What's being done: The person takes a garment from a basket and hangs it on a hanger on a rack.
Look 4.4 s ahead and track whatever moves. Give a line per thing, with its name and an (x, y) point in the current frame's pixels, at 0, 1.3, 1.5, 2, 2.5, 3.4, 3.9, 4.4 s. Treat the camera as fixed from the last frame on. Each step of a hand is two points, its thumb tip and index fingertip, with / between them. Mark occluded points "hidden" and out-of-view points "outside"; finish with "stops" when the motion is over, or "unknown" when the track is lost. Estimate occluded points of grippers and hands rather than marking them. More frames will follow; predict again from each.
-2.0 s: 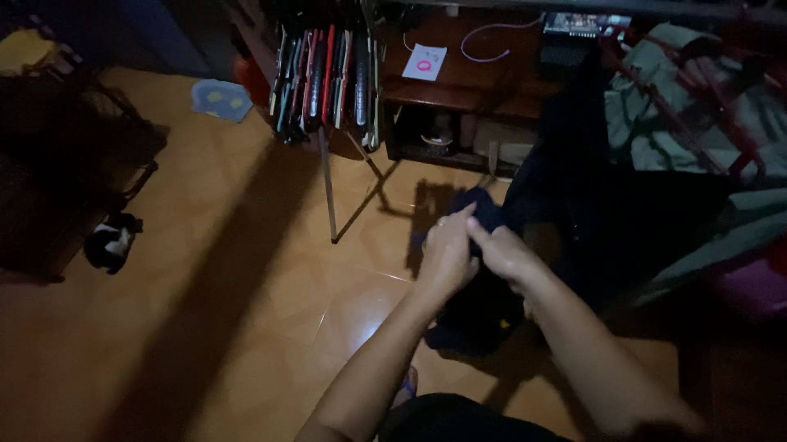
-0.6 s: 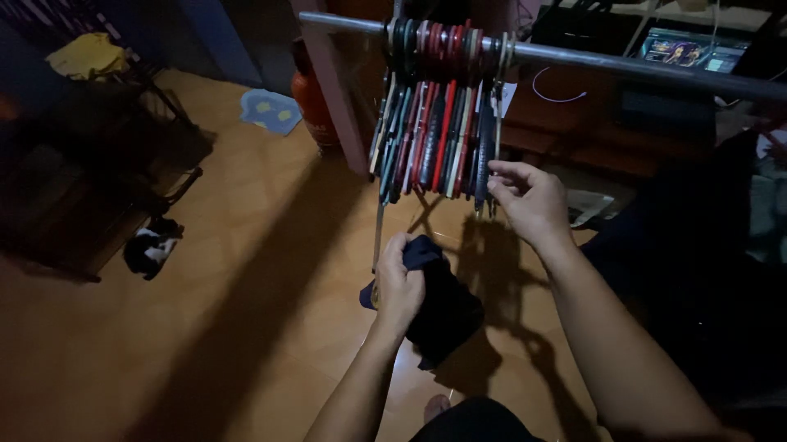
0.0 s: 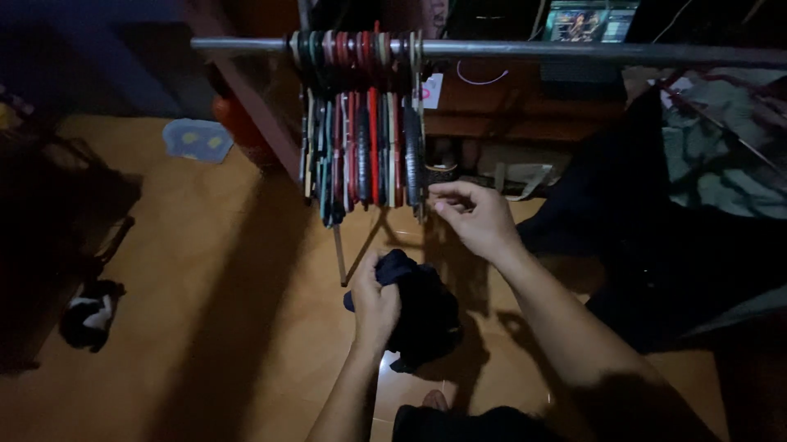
navy shirt with yellow patches: (418, 309) (377, 297) (379, 303) (401, 310) (389, 307) (417, 301) (423, 294) (404, 301)
left hand: (390, 264)/(395, 260) (356, 262)/(354, 256) (356, 259)/(354, 260) (362, 273)/(365, 265) (363, 266)/(361, 261) (402, 251)/(399, 206) (406, 248)/(407, 201) (399, 257)/(393, 200)
right hand: (437, 204)/(433, 190) (375, 188)/(375, 164) (379, 182)/(390, 159) (362, 185)/(403, 162) (383, 163)/(393, 145) (409, 168)/(402, 159) (404, 178)/(423, 173) (404, 176)/(422, 178)

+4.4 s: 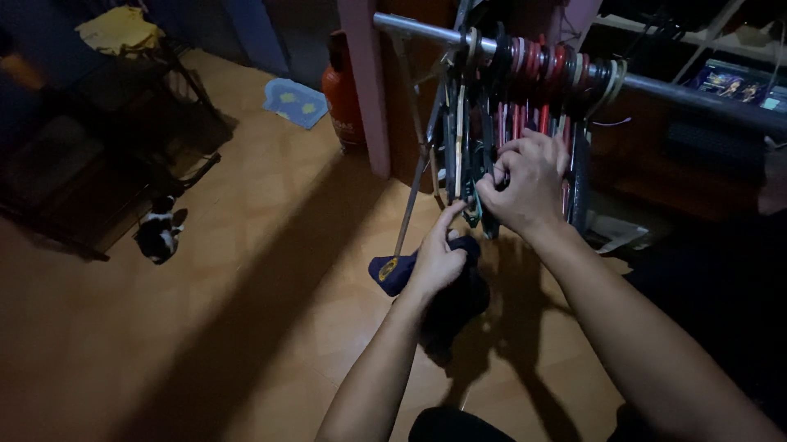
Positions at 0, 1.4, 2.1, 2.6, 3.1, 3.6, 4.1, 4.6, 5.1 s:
navy shirt with yellow patches: (450, 300) (472, 332) (519, 369) (537, 375) (551, 369) (635, 361) (697, 385) (686, 373) (705, 350)
black plastic hanger: (484, 153) (501, 210) (516, 248) (518, 244) (685, 255) (690, 292) outside outside outside
left hand: (457, 256)/(468, 200) (482, 278)/(486, 262) (514, 299)/(524, 284) (536, 304)/(548, 289) (567, 301)/(579, 285) (664, 289)/(697, 267) (626, 253)/(640, 240) (627, 254)/(638, 252) (688, 251)/(693, 251)
right hand: (488, 179)/(506, 186) (535, 294)/(555, 298) (581, 335)/(596, 334) (605, 328)/(619, 322) (679, 309)/(670, 301) (677, 330)/(690, 315) outside outside outside

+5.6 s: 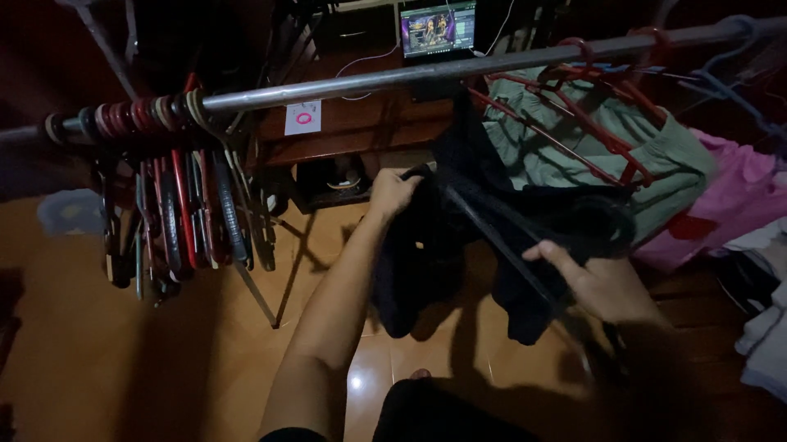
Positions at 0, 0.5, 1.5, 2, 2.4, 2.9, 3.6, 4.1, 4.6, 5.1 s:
navy shirt with yellow patches: (473, 243) (469, 248) (451, 197) (445, 200) (450, 213) (455, 238) (462, 249) (477, 287) (477, 255) (480, 203)
black plastic hanger: (544, 255) (503, 258) (520, 228) (497, 235) (475, 236) (471, 236) (475, 224) (478, 225) (483, 189) (493, 114)
left hand: (420, 177)/(422, 174) (429, 184)/(429, 171) (422, 232)/(410, 219) (487, 282)/(471, 254) (469, 314)/(467, 306) (473, 342)/(459, 348) (498, 359)/(472, 372) (440, 318)/(443, 315) (452, 275)/(448, 261) (431, 257)/(434, 253)
right hand: (541, 242)/(528, 253) (480, 241)/(477, 253) (503, 209)/(493, 220) (490, 199)/(480, 216) (479, 198)/(468, 214) (465, 192)/(458, 209) (459, 204)/(456, 218) (463, 231)/(495, 242) (464, 190)/(494, 211) (480, 110)/(484, 126)

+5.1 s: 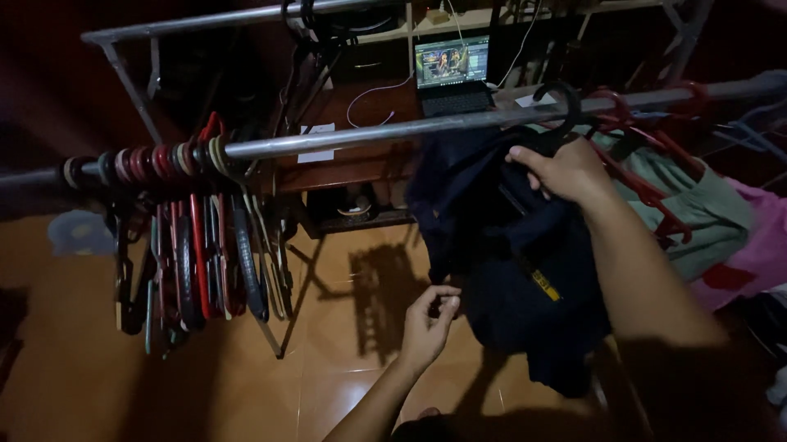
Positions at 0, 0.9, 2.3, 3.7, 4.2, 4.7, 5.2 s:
navy shirt with yellow patches: (510, 246) (519, 237) (510, 230) (489, 216) (490, 211) (487, 207) (483, 201)
black plastic hanger: (531, 160) (494, 144) stops
left hand: (457, 299)/(459, 294) (457, 180)/(448, 175) (475, 119)/(463, 147) (426, 154)/(420, 157) (426, 156)/(428, 161) (405, 149)/(389, 146) (378, 123)/(377, 128)
right hand: (512, 149)/(516, 165) (549, 189)/(588, 159) (572, 168)/(565, 177) (513, 217)/(516, 210) (569, 225)/(579, 193) (512, 178)/(524, 150) (520, 175)/(524, 151)

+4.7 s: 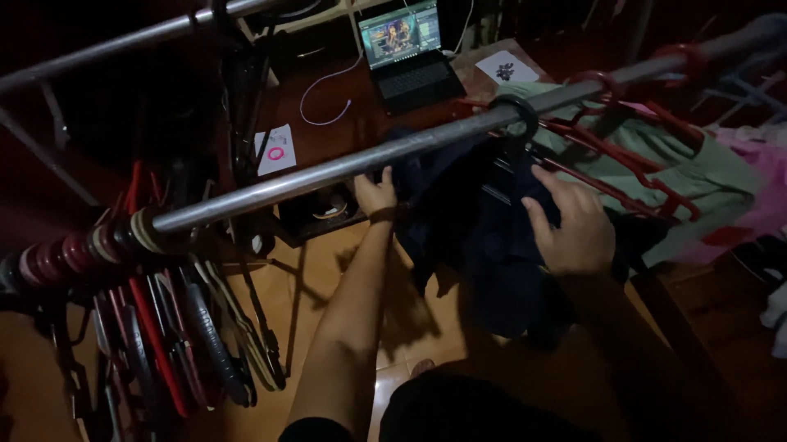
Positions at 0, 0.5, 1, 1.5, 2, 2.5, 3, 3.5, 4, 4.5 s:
navy shirt with yellow patches: (492, 227) (487, 223) (489, 220) (486, 228) (502, 232) (494, 237) (494, 237) (499, 251) (523, 260) (532, 261)
left hand: (387, 166)/(369, 165) (354, 143)/(353, 148) (360, 138)/(359, 143) (408, 184)/(389, 177) (404, 148)/(396, 145) (398, 160)/(384, 148) (447, 161)/(441, 164) (475, 198)/(458, 188) (563, 247)/(521, 220) (526, 220)/(507, 186)
right hand: (525, 203)/(536, 170) (531, 196)/(534, 169) (537, 188)/(542, 162) (524, 189)/(546, 171) (575, 182)/(589, 174) (546, 187)/(556, 174) (523, 195)/(526, 177) (534, 231)/(561, 196) (581, 295)/(610, 254) (636, 305)/(653, 288)

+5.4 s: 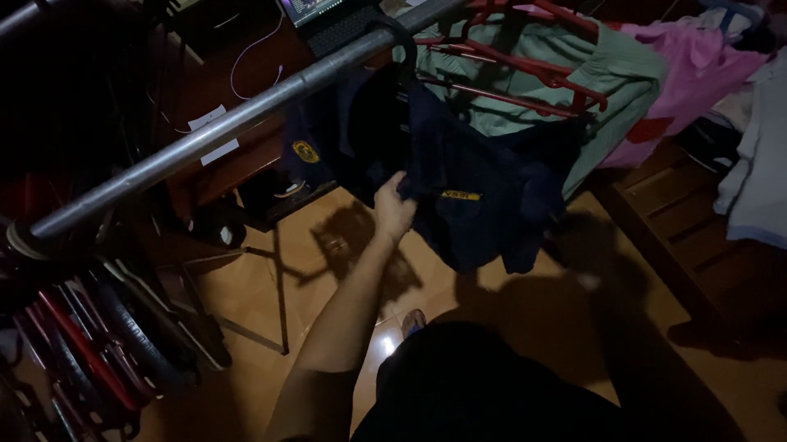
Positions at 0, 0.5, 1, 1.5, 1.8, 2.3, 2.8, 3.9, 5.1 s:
navy shirt with yellow patches: (440, 169) (434, 171) (447, 176) (447, 182) (450, 181) (456, 183) (465, 187) (465, 184) (461, 190)
left hand: (417, 193)/(420, 175) (382, 205)/(387, 194) (396, 170)/(391, 170) (400, 191)/(387, 165) (400, 197)/(410, 175) (408, 191)/(409, 183) (424, 193)/(421, 194) (430, 197)/(427, 187) (437, 193)/(428, 195)
right hand: (543, 232)/(556, 216) (508, 273)/(534, 246) (433, 215)/(427, 208) (422, 207)/(429, 214) (425, 208)/(433, 214) (426, 204)/(431, 211) (437, 200)/(440, 206) (443, 199)/(443, 201) (443, 205)/(449, 203)

